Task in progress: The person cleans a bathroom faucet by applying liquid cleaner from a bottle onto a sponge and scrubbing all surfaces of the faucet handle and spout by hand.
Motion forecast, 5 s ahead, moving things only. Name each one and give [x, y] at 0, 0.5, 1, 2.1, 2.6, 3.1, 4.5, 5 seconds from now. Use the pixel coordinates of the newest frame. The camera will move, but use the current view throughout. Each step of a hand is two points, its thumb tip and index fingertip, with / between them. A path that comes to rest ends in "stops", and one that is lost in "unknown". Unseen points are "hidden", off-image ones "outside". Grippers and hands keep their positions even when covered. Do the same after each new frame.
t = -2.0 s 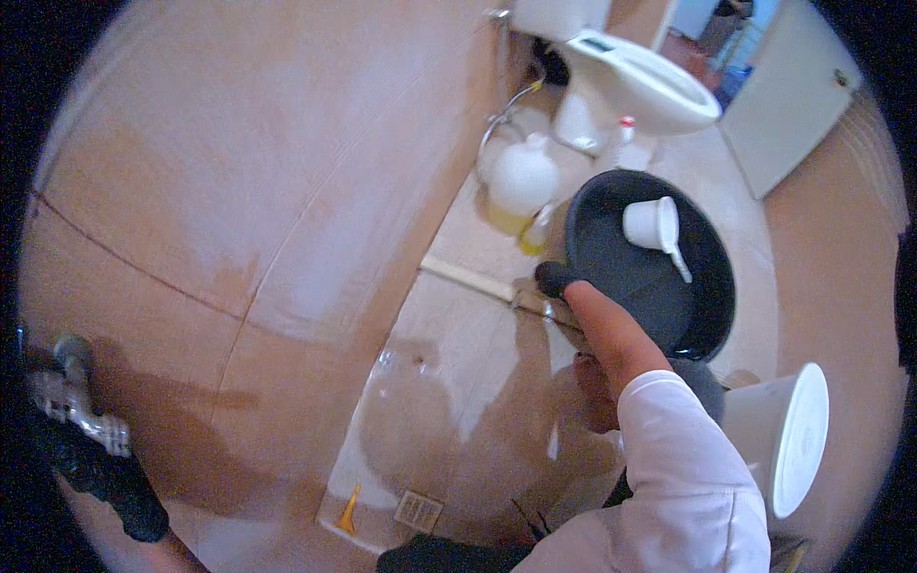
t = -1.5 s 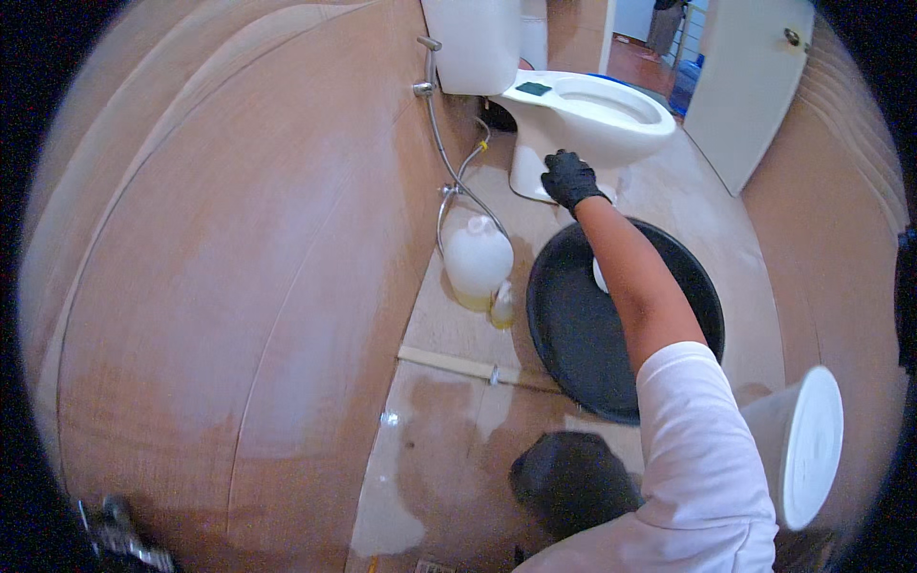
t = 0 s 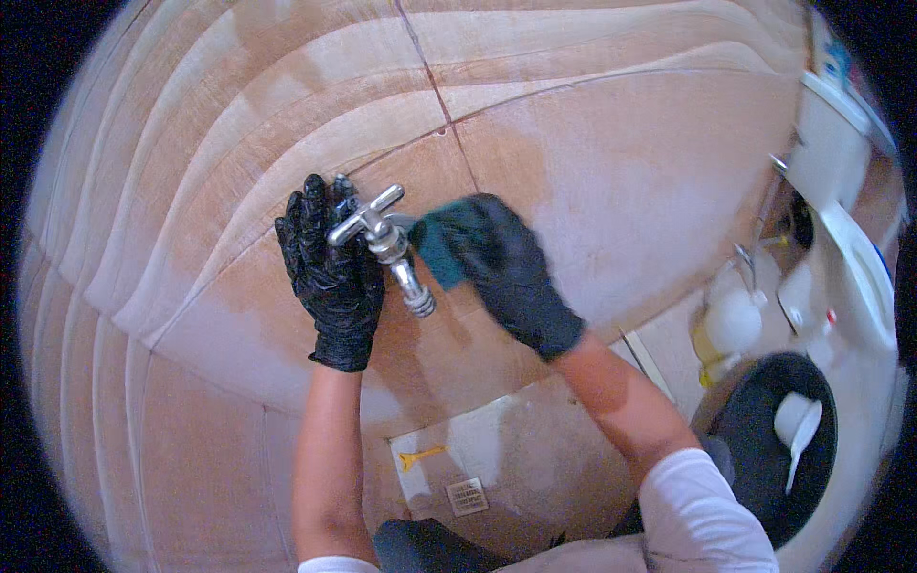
green scouring pad: [444, 246] [469, 225] [440, 275] [411, 245] [419, 257] [440, 274] [385, 310] [410, 307]
left hand: [356, 233]/[339, 195] [407, 254]/[412, 218] [362, 246]/[385, 215] [290, 249]/[334, 220] [300, 249]/[347, 217] [292, 249]/[334, 215] [289, 245]/[335, 213] [398, 258]/[396, 214]
right hand: [464, 242]/[462, 228] [448, 232]/[454, 214] [429, 277]/[431, 264] [414, 251]/[401, 237] [419, 260]/[421, 246] [439, 270]/[438, 260] [393, 350]/[407, 283] [405, 304]/[408, 297]

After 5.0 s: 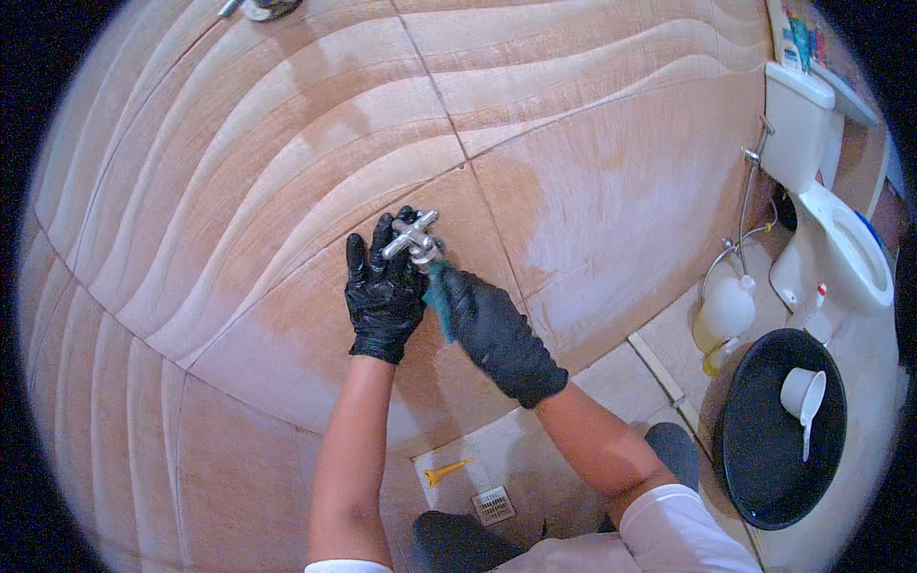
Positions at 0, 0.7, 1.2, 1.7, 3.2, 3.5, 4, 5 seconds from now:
green scouring pad: [438, 298] [464, 292] [462, 279] [464, 272] hidden hidden [461, 298] [469, 295]
left hand: [423, 261]/[420, 223] [428, 257]/[426, 224] [403, 258]/[407, 223] [367, 272]/[360, 230] [499, 289]/[471, 261] [482, 289]/[437, 260] [471, 295]/[445, 265] [483, 307]/[486, 284]
right hand: [434, 296]/[435, 292] [453, 284]/[450, 288] [471, 254]/[463, 257] [470, 292]/[473, 249] [359, 230]/[382, 223] [362, 227]/[378, 225] [358, 223]/[380, 227] [370, 222]/[391, 223]

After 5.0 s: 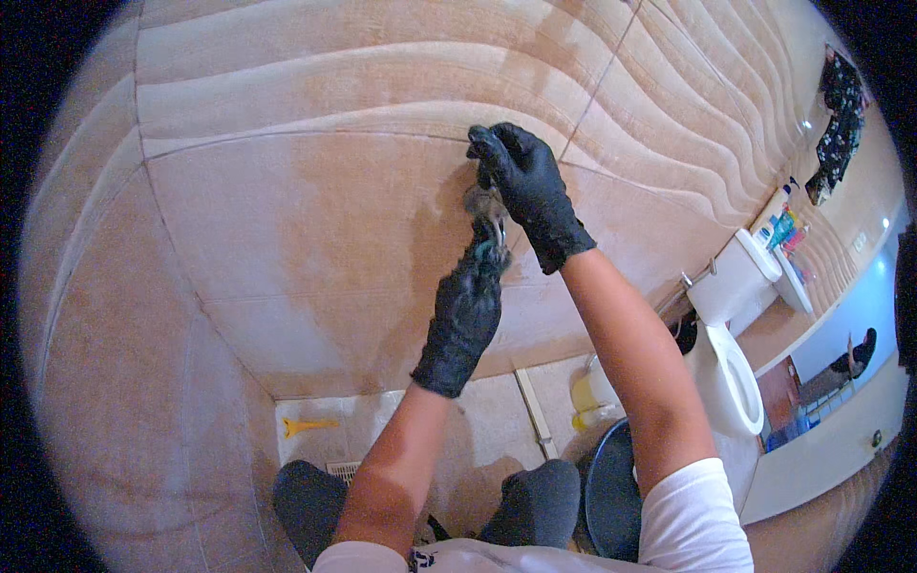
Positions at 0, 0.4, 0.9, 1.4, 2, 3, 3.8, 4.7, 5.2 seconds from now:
green scouring pad: [484, 249] [498, 268] [501, 276] [518, 276] [495, 224] hidden [465, 303] [436, 174] [449, 178]
left hand: [495, 265]/[500, 249] [506, 260]/[512, 242] [492, 239]/[519, 232] [524, 272]/[502, 232] [499, 230]/[502, 220] [460, 230]/[469, 196] [451, 298]/[458, 281] [466, 200]/[467, 186] [447, 206]/[458, 177]
right hand: [472, 139]/[473, 153] [473, 141]/[476, 158] [477, 147]/[482, 162] [492, 150]/[495, 165] [489, 151]/[493, 166] [468, 151]/[476, 165] [479, 295]/[484, 278] [509, 173]/[545, 141] [504, 175]/[541, 144]

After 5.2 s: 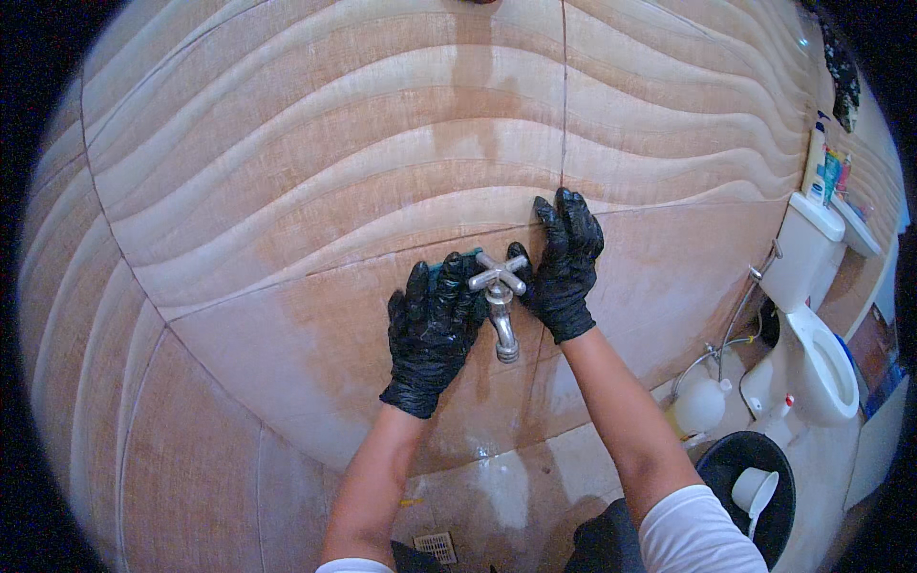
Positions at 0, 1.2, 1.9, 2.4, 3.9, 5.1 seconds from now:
green scouring pad: [454, 269] [440, 325] [444, 316] [437, 315] [463, 292] [472, 305]
left hand: [462, 298]/[463, 267] [437, 323]/[407, 293] [495, 322]/[480, 294] [474, 337]/[477, 300] [452, 278]/[446, 253] [474, 302]/[467, 294]
right hand: [512, 246]/[537, 201] [517, 250]/[542, 202] [518, 251]/[543, 201] [513, 252]/[534, 203] [523, 344]/[537, 314] [530, 236]/[576, 192]

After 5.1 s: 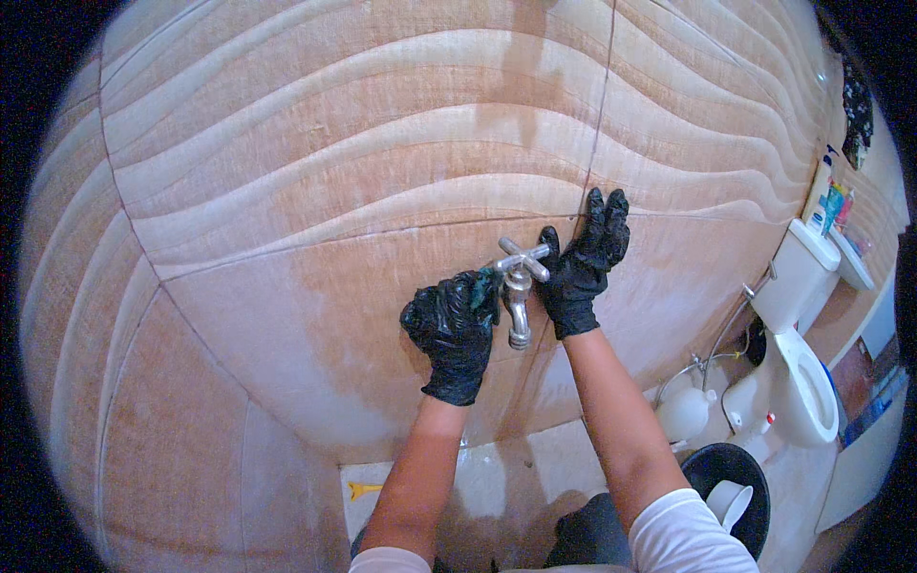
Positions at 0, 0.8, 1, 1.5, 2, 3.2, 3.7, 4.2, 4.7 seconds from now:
green scouring pad: [483, 291] [493, 275] [487, 294] [486, 294] [494, 302] [481, 368] [559, 328] [563, 294] [567, 260]
left hand: [485, 288]/[479, 279] [492, 274]/[488, 272] [483, 291]/[481, 286] [487, 292]/[482, 292] [491, 298]/[489, 299] [478, 359]/[479, 353] [462, 305]/[456, 261] [469, 280]/[472, 231] [463, 276]/[466, 230]

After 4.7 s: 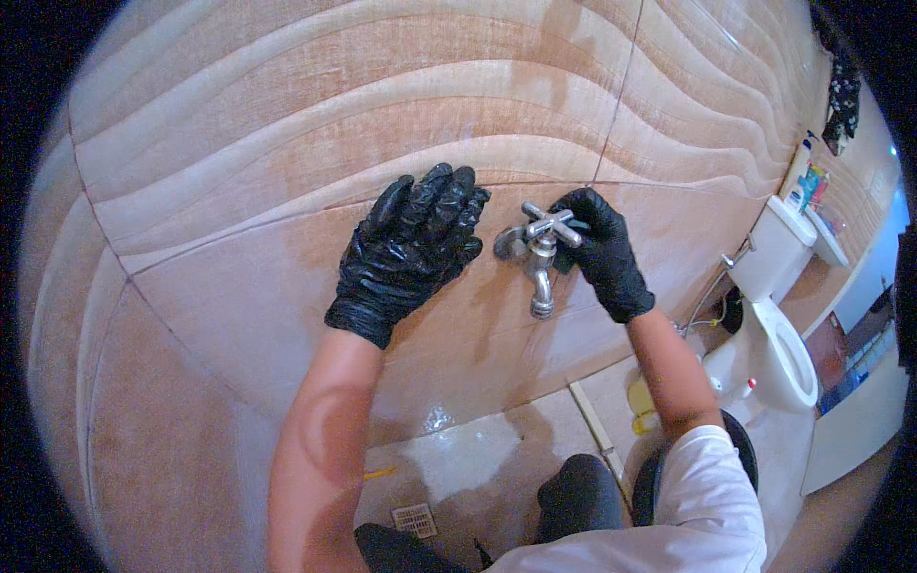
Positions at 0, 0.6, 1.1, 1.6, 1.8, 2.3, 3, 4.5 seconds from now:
green scouring pad: [570, 229] [491, 344] [452, 344] [438, 398] [443, 405] [488, 340] [532, 267] [494, 289]
white cleaner bottle with red cap: [739, 394] [739, 394] [739, 394] [729, 381] [733, 383] [734, 267] [635, 67] [604, 389]
left hand: [471, 242]/[478, 195] [452, 307]/[443, 270] [453, 341]/[454, 331] [453, 400]/[446, 388] [453, 407]/[444, 401] [471, 331]/[480, 314] [528, 259]/[539, 252] [522, 299]/[521, 286]
right hand: [550, 236]/[556, 209] [493, 333]/[493, 338] [657, 391]/[663, 388] [716, 377]/[730, 383] [715, 377]/[727, 379] [728, 273]/[736, 249] [626, 101]/[567, 84] [603, 372]/[615, 349]

